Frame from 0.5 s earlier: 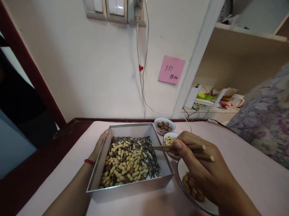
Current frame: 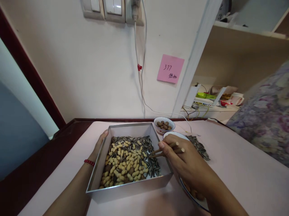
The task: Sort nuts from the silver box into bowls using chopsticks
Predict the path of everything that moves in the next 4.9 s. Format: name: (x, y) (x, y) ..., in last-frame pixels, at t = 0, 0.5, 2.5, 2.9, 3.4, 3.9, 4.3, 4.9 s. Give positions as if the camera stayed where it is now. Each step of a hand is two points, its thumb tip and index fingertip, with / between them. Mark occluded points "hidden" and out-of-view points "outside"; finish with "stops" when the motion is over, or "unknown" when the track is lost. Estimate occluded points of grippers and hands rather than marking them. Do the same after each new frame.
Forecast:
pair of wooden chopsticks: (166, 152) (169, 150) (172, 147) (247, 132) (197, 145) (160, 151) (164, 153) (154, 164)
right hand: (159, 142)/(166, 155) (164, 141)/(171, 156) (171, 139)/(175, 153) (249, 120)/(237, 126) (196, 137)/(188, 144) (153, 145)/(155, 153) (160, 149)/(161, 160) (148, 160)/(152, 172)

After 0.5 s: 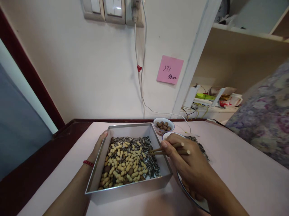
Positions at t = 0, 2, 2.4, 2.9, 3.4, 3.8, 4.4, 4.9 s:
pair of wooden chopsticks: (168, 151) (172, 147) (245, 133) (196, 146) (159, 152) (163, 153) (154, 165) (171, 164)
right hand: (163, 141)/(171, 156) (170, 139)/(174, 154) (247, 121)/(236, 127) (196, 138)/(187, 145) (153, 146)/(154, 154) (159, 150)/(161, 161) (148, 161)/(152, 173) (165, 161)/(167, 172)

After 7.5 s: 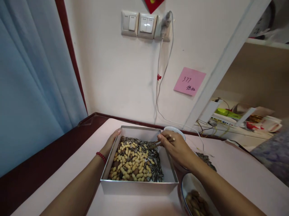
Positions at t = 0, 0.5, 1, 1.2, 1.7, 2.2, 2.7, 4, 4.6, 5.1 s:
pair of wooden chopsticks: (163, 142) (171, 144) outside (288, 186) (172, 152) (167, 147) (166, 146) (173, 150) (163, 146) (180, 152)
right hand: (159, 135)/(161, 144) (171, 136)/(170, 145) outside outside/(279, 182) (171, 145)/(173, 157) (165, 141)/(169, 152) (163, 140)/(169, 151) (172, 145)/(173, 156) (161, 140)/(165, 150) (178, 147)/(180, 158)

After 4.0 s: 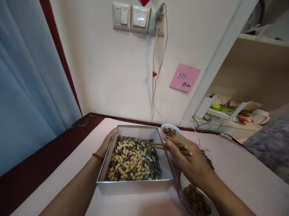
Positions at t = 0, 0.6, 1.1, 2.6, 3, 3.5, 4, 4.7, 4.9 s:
pair of wooden chopsticks: (171, 148) (161, 144) (177, 149) (160, 144) (160, 144) (170, 144) (269, 163) (173, 153) (168, 152)
right hand: (169, 142)/(171, 153) (158, 138)/(162, 148) (176, 144)/(178, 155) (157, 138)/(162, 147) (157, 137)/(160, 146) (169, 137)/(170, 147) (285, 160)/(268, 159) (170, 148)/(174, 160) (163, 147)/(167, 157)

